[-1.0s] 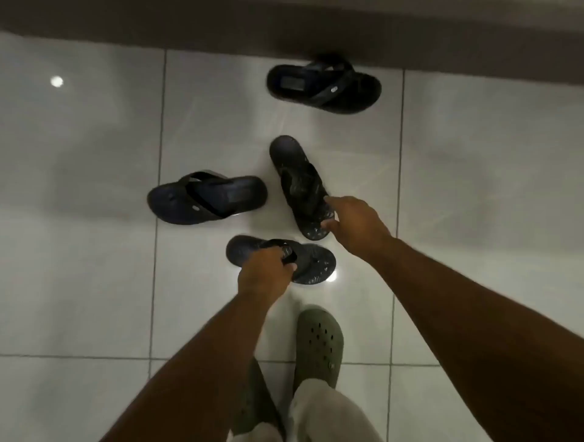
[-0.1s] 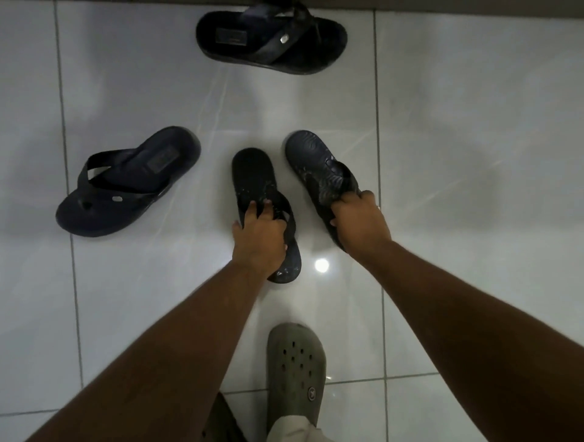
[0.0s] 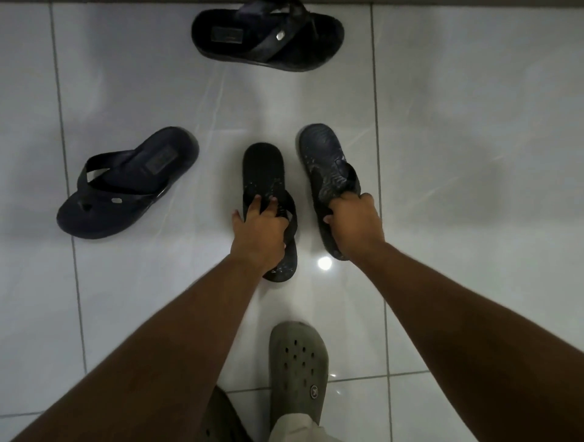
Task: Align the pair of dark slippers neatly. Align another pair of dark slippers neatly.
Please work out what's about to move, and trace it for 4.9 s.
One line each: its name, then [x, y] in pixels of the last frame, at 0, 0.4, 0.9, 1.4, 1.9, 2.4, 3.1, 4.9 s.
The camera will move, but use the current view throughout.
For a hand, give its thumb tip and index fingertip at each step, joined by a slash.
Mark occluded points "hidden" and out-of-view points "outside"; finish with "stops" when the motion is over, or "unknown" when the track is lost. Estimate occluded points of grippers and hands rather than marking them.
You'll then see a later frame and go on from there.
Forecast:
dark flip-flop with patterned footbed: [329, 190] [326, 199] [327, 201] [330, 210] stops
black flip-flop with silver badge: [129, 184] [129, 184] [129, 184] [115, 172] [170, 176] [193, 188] [203, 189] [187, 186]
black flip-flop with silver badge: [268, 38] [268, 38] [268, 38] [265, 35] [257, 53] [178, 70] [120, 102] [134, 188]
left hand: [284, 242]/[286, 223] [292, 244]/[293, 226] [296, 241]/[293, 211] [133, 192]/[137, 155] [172, 188]/[160, 175] [148, 139]/[137, 103] [118, 118]/[107, 110] [132, 230]/[135, 198]
right hand: [331, 213]/[337, 207] [322, 223]/[323, 226] [318, 216]/[322, 209] [249, 76]/[240, 32] [237, 86]/[237, 66] [190, 100]/[197, 82] [185, 215]/[203, 199] [170, 216]/[175, 181]

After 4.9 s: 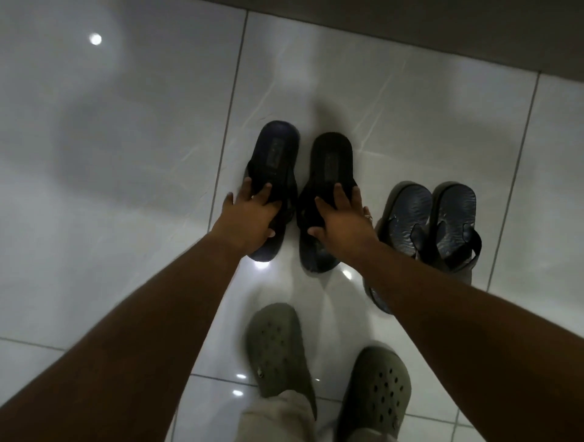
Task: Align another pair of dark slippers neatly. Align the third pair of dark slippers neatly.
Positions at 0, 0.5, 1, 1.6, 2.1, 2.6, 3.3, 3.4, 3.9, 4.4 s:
dark flip-flop with patterned footbed: [401, 239] [401, 239] [401, 239] [401, 239] [401, 239] [401, 239] [411, 253] [432, 260] [506, 278] [523, 281]
dark flip-flop with patterned footbed: [454, 244] [454, 244] [454, 244] [454, 244] [454, 244] [454, 244] [458, 253] [477, 261] [550, 282] [566, 284]
black flip-flop with silver badge: [327, 202] [324, 225] [244, 209] [196, 207] [176, 209] [179, 219] [179, 219] [179, 219] [179, 219] hidden
black flip-flop with silver badge: [271, 190] [269, 215] [187, 203] [142, 199] [125, 197] [121, 201] [121, 201] hidden hidden hidden
left hand: [273, 232]/[279, 202] [268, 254]/[272, 223] [183, 242]/[189, 218] [136, 237]/[143, 211] [118, 238]/[126, 208] [323, 284]/[321, 235] [406, 283]/[414, 261] [425, 290]/[435, 267] [500, 309]/[513, 283] [522, 316]/[530, 287]
right hand: [312, 228]/[318, 196] [312, 259]/[314, 227] [215, 235]/[232, 212] [170, 237]/[178, 217] [146, 241]/[157, 204] [381, 270]/[401, 236] [448, 286]/[450, 256] [468, 292]/[469, 265] [540, 311]/[539, 289] [557, 314]/[555, 289]

